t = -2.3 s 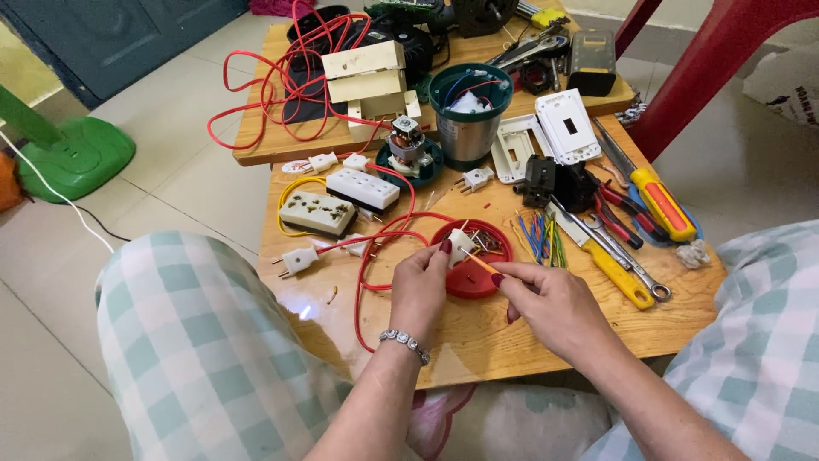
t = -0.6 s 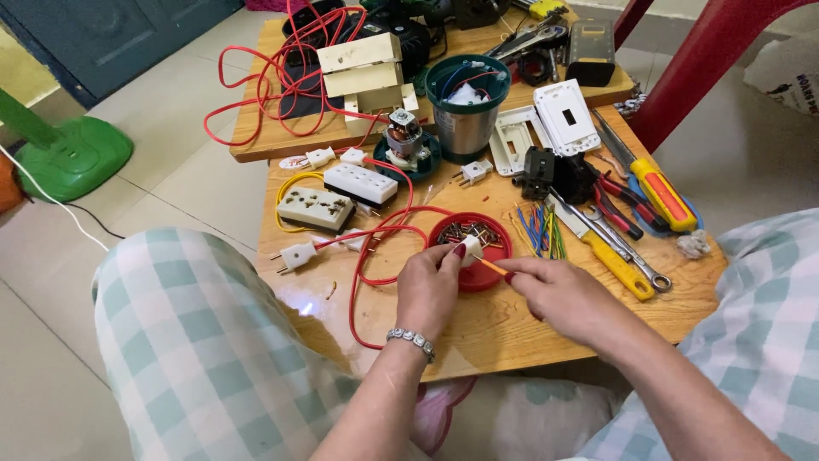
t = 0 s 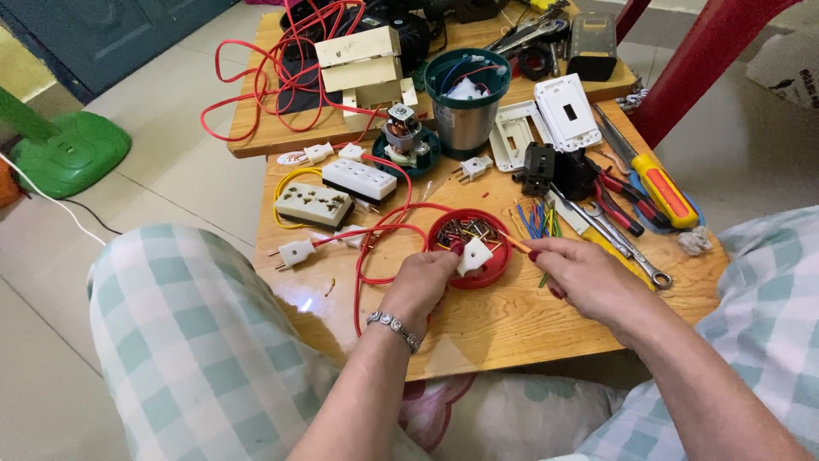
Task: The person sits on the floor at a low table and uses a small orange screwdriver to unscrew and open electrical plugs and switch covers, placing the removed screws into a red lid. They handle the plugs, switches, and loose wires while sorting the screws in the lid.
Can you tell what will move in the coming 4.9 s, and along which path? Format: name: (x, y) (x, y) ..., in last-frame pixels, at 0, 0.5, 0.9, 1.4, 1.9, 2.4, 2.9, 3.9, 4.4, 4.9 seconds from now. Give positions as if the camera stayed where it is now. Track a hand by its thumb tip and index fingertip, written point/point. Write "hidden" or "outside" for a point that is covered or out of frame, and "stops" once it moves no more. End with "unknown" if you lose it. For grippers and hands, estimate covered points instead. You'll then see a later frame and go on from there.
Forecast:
small orange screwdriver: (517, 243) (520, 212) (517, 211) (510, 219) (513, 221) (515, 219) (565, 203) (533, 224) (542, 212) (537, 216)
white plug casing half with ribbed interior: (473, 256) (490, 240) (492, 243) (490, 236) (488, 236) (466, 229) (454, 234) (444, 228) (427, 227) (395, 221)
white plug cover half: (476, 256) (490, 239) (493, 242) (492, 239) (488, 239) (483, 248) (527, 211) (514, 206) stops
left hand: (454, 262)/(466, 265) (489, 251)/(479, 225) (493, 253)/(478, 228) (492, 247)/(477, 230) (486, 249)/(470, 232) (464, 244)/(461, 232) (443, 248)/(447, 239) (443, 240)/(437, 229) (421, 238)/(420, 233) (392, 236)/(385, 228)
right hand: (547, 258)/(531, 251) (512, 228)/(510, 239) (511, 226)/(511, 237) (493, 240)/(499, 241) (496, 237)/(501, 239) (501, 240)/(503, 234) (541, 220)/(557, 204) (519, 246)/(520, 233) (533, 237)/(532, 226) (529, 238)/(527, 229)

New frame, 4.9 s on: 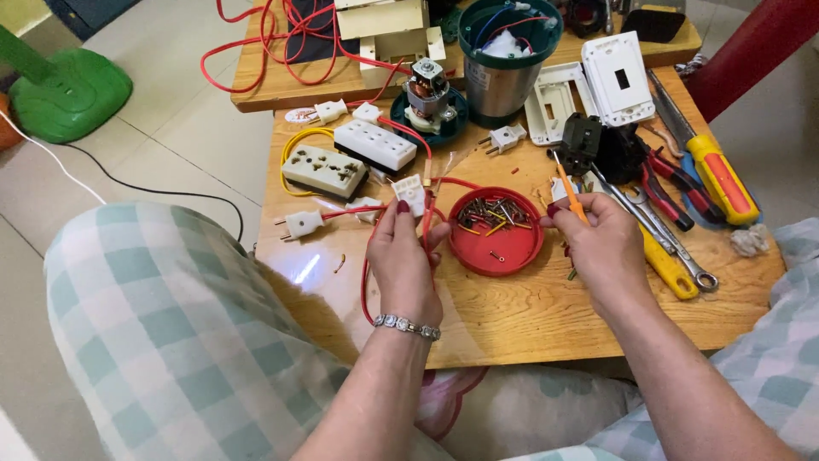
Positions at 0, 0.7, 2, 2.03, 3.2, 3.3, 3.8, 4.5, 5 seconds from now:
small orange screwdriver: (571, 195) (563, 194) (593, 188) (593, 185) (522, 216) (517, 224) (509, 214) (503, 210) (492, 216)
white plug casing half with ribbed interior: (409, 193) (408, 192) (446, 199) (446, 198) (419, 198) stops
left hand: (406, 210)/(397, 200) (417, 208)/(408, 196) (449, 217)/(435, 204) (450, 217)/(436, 205) (427, 219)/(417, 206) stops
right hand: (559, 219)/(557, 209) (551, 221)/(546, 209) (579, 202)/(597, 192) (577, 201)/(597, 192) (552, 233)/(539, 217) (553, 239)/(539, 225) (531, 229)/(527, 215) (518, 223)/(518, 208) (513, 228)/(509, 214)

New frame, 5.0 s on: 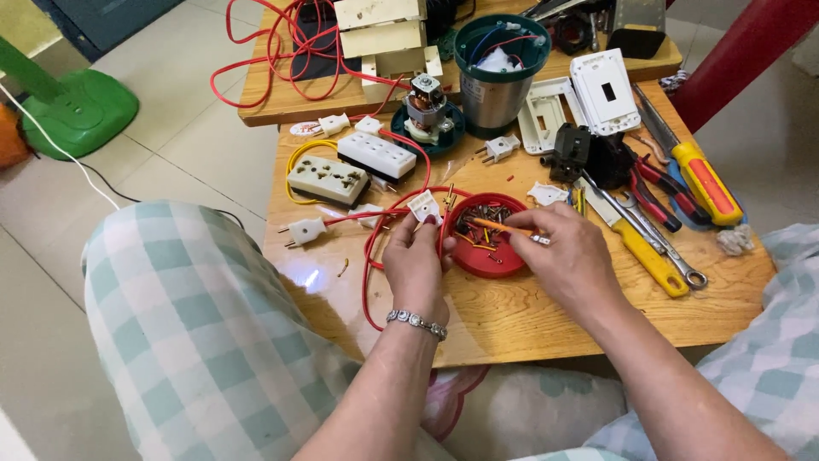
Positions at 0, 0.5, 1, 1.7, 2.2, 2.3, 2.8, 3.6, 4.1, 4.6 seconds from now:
small orange screwdriver: (494, 225) (505, 226) (515, 215) (523, 214) (537, 214) (535, 221) (551, 231) (533, 216) (548, 217) (552, 222)
white plug casing half with ribbed interior: (425, 206) (425, 207) (425, 208) (425, 208) (427, 208) (427, 209) (459, 198) (392, 198) (434, 221) (403, 201)
red cord with brass plug pins: (365, 291) (364, 291) (365, 292) (365, 291) (367, 291) (366, 291) (375, 287) (408, 335) (419, 334) (422, 336)
left hand: (431, 226)/(419, 217) (432, 228)/(420, 217) (431, 227)/(419, 218) (430, 227)/(420, 216) (430, 229)/(422, 215) (430, 230)/(422, 216) (456, 221)/(450, 205) (388, 212)/(381, 195) (425, 236)/(420, 218) (401, 213)/(392, 203)
right hand: (514, 237)/(510, 223) (519, 232)/(520, 222) (536, 227)/(536, 214) (542, 225)/(541, 215) (558, 225)/(558, 215) (562, 231)/(559, 224) (547, 210)/(524, 208) (512, 243)/(519, 245) (523, 245)/(528, 237) (539, 249)/(549, 251)

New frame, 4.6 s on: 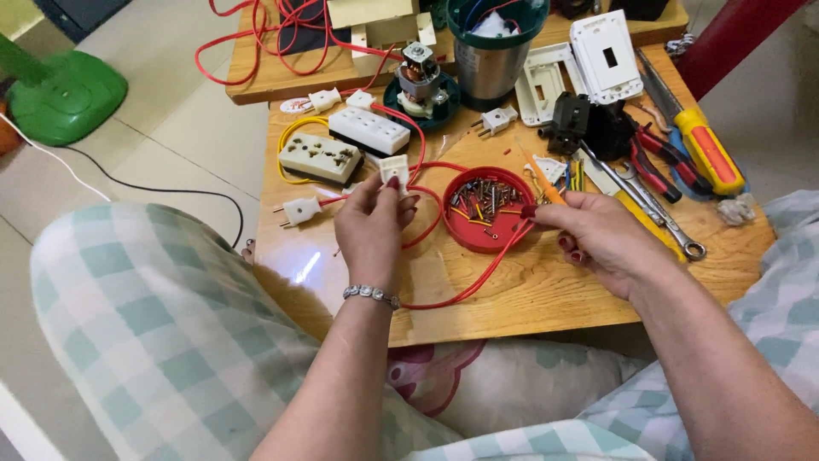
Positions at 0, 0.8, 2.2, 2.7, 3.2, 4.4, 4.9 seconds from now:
small orange screwdriver: (548, 188) (551, 200) (547, 176) (562, 168) (576, 162) (595, 146) (559, 173)
white plug casing half with ribbed interior: (394, 172) (411, 186) (471, 188) (502, 175) (485, 172) (481, 171) (459, 167)
red cord with brass plug pins: (417, 307) (423, 304) (379, 269) (366, 268) (361, 272) (364, 275) (356, 272)
bunch of short colored wires: (575, 177) (575, 177) (575, 177) (575, 177) (563, 211) (565, 201) (568, 210)
left hand: (392, 184)/(383, 175) (402, 192)/(400, 188) (454, 204)/(454, 186) (484, 193)/(486, 173) (472, 187)/(472, 172) (462, 191)/(468, 167) (446, 183)/(448, 168)
right hand: (534, 217)/(545, 218) (534, 220)/(546, 224) (538, 203)/(538, 197) (519, 184)/(513, 170) (580, 185)/(578, 171) (587, 168)/(595, 165) (550, 197)/(559, 187)

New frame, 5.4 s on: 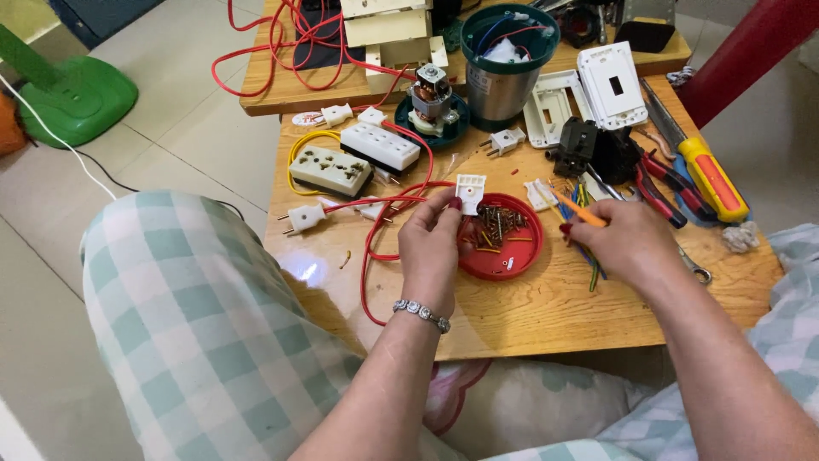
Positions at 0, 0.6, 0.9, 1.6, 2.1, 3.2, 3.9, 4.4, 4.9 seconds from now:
small orange screwdriver: (578, 211) (520, 247) (524, 223) (527, 215) (544, 188) (551, 181) (528, 187) (534, 195) (522, 187)
white plug casing half with ribbed interior: (470, 192) (465, 194) (462, 193) (468, 193) (518, 196) (540, 189) (564, 187) stops
left hand: (452, 211)/(456, 190) (448, 212)/(450, 193) (449, 212)/(451, 192) (452, 214)/(456, 194) (498, 215)/(498, 199) (482, 217)/(484, 205) (498, 223)/(502, 214) (493, 235)/(510, 243) (491, 216)/(495, 220)
right hand: (571, 231)/(582, 228) (555, 251)/(547, 247) (555, 232)/(552, 224) (563, 217)/(560, 221) (521, 205)/(525, 215) (546, 206)/(545, 185) (524, 206)/(527, 228) (521, 211)/(529, 230) (537, 206)/(529, 214)

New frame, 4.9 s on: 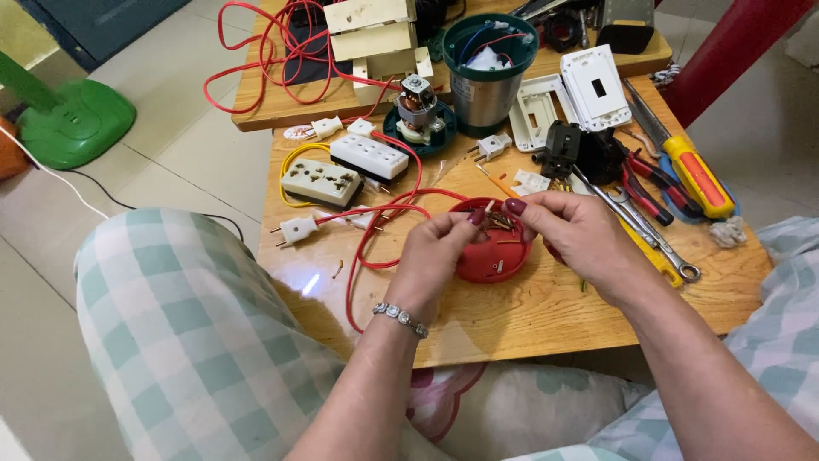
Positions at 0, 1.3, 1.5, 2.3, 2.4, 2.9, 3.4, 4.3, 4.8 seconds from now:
small orange screwdriver: (507, 191) (500, 237) (499, 237) (507, 239) (509, 240) (508, 242) (507, 243) (518, 242) (523, 248)
left hand: (478, 220)/(483, 224) (463, 209)/(471, 216) (461, 210)/(469, 217) (471, 216)/(474, 217) (472, 221)/(476, 220) (472, 227)/(475, 228) stops
right hand: (522, 210)/(515, 218) (534, 258)/(513, 244) (534, 258)/(512, 246) (537, 260)/(518, 245) (539, 261)/(519, 244) (538, 266)/(520, 245) (537, 252)/(535, 283) (540, 267)/(523, 240) (541, 270)/(526, 249)

